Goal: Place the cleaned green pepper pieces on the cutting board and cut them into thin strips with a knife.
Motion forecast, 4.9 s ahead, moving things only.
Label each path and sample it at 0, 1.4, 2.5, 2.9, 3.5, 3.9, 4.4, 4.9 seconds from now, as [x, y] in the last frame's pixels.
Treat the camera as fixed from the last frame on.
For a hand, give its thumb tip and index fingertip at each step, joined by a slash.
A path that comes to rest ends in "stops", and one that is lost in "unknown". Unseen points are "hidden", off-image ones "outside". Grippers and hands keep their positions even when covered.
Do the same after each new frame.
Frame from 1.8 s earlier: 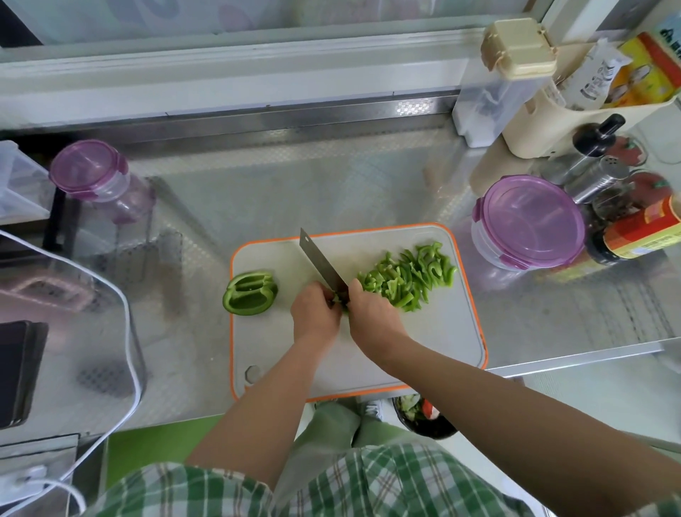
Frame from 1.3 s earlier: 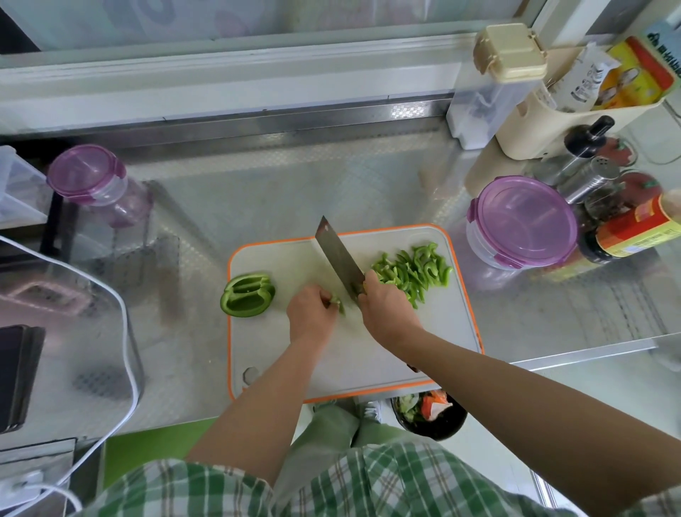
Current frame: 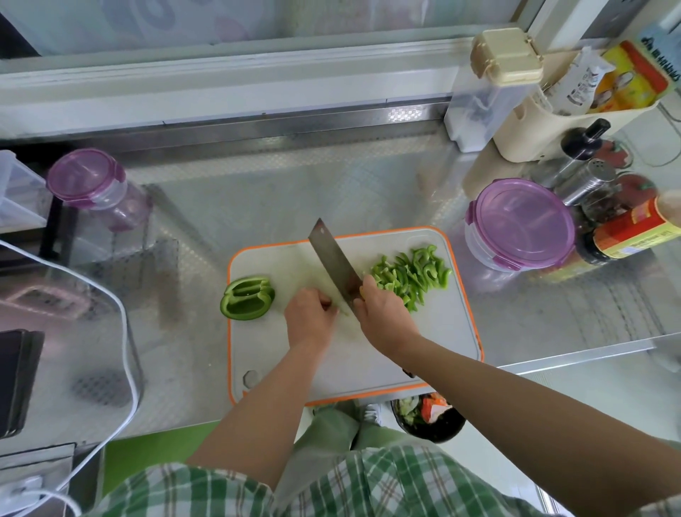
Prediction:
kitchen cleaver: [335, 262] [342, 258] [317, 268] [310, 273] [293, 274] [293, 257] [333, 256] [324, 267]
hollow green pepper half: [248, 297] [248, 297] [286, 292] [303, 292] [298, 296] [273, 296] [258, 293] [258, 293]
green pepper chunk: hidden hidden hidden hidden hidden hidden [318, 279] [318, 295]
left hand: [335, 304]/[328, 302] [333, 302]/[332, 300] [274, 315]/[273, 289] [286, 308]/[288, 286] [283, 314]/[287, 295] [264, 313]/[265, 292] [300, 281]/[294, 264] [313, 291]/[304, 293]
right hand: [358, 298]/[364, 295] [364, 292]/[367, 289] [342, 295]/[349, 298] [338, 301]/[341, 299] [328, 308]/[324, 300] [317, 286]/[324, 285] [352, 290]/[358, 289] [343, 305]/[352, 304]

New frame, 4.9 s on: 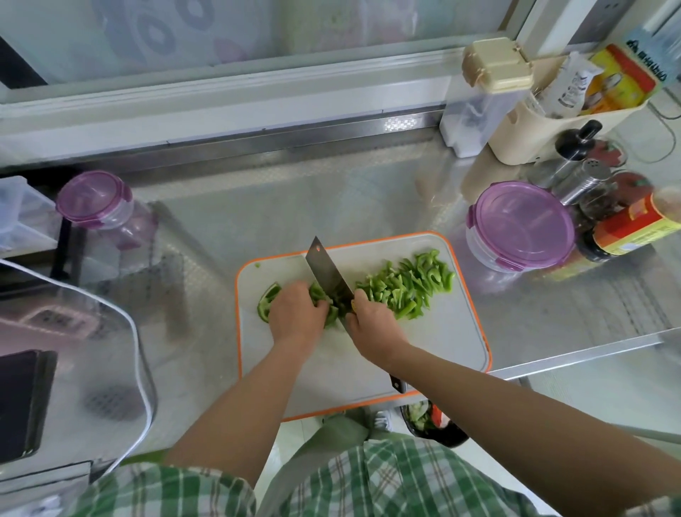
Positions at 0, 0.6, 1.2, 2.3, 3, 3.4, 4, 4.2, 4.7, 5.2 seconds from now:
kitchen cleaver: [330, 276] [321, 280] [321, 267] [308, 272] [316, 275] [316, 270] [319, 274] [311, 274] [306, 269] [323, 270]
left hand: [320, 300]/[311, 303] [323, 304]/[321, 316] [320, 304]/[313, 313] [312, 305]/[313, 313] [317, 306]/[314, 309] [319, 307]/[314, 312] [322, 305]/[319, 309] [322, 302]/[318, 308] [322, 304]/[319, 311] [323, 302]/[322, 304]
right hand: [350, 312]/[358, 312] [358, 314]/[353, 309] [353, 301]/[352, 298] [343, 303]/[340, 299] [350, 309]/[347, 304] [346, 304]/[346, 300] [350, 307]/[349, 301] [354, 312]/[342, 297] [348, 305]/[338, 297] [349, 302]/[353, 300]

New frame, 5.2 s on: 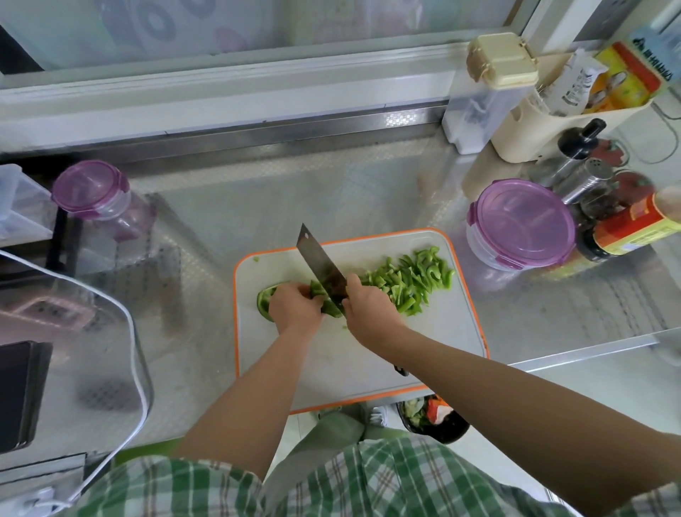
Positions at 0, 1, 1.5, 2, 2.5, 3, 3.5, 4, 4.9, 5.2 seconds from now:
kitchen cleaver: [322, 265] [320, 263] [308, 267] [323, 260] [319, 273] [308, 264] [318, 269] [320, 275] [319, 266] [316, 267]
right hand: [348, 297]/[352, 296] [344, 295]/[348, 294] [351, 310]/[340, 301] [347, 293]/[351, 293] [346, 308]/[348, 307] [341, 307]/[338, 302] [341, 299]/[346, 298] [348, 310]/[349, 309] [347, 303]/[345, 298] [344, 302]/[344, 298]

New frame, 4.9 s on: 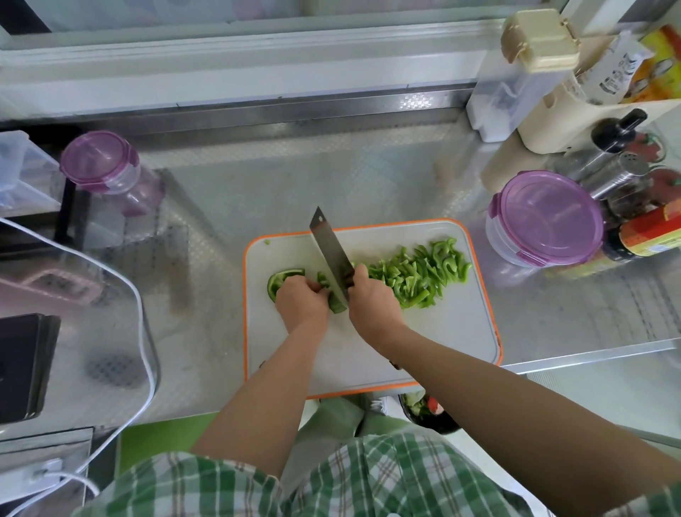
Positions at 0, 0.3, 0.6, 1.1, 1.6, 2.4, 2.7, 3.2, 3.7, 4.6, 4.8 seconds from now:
kitchen cleaver: [332, 253] [330, 254] [327, 251] [326, 263] [334, 247] [326, 262] [320, 253] [325, 252] [322, 262] [348, 249] [346, 252]
right hand: [360, 292]/[358, 286] [357, 291]/[358, 287] [357, 291]/[358, 289] [358, 304]/[355, 300] [358, 286]/[357, 282] [355, 305]/[353, 300] [347, 300]/[344, 294] [348, 288]/[352, 284] [353, 303]/[352, 300] [373, 289]/[371, 281] [365, 285]/[371, 285]

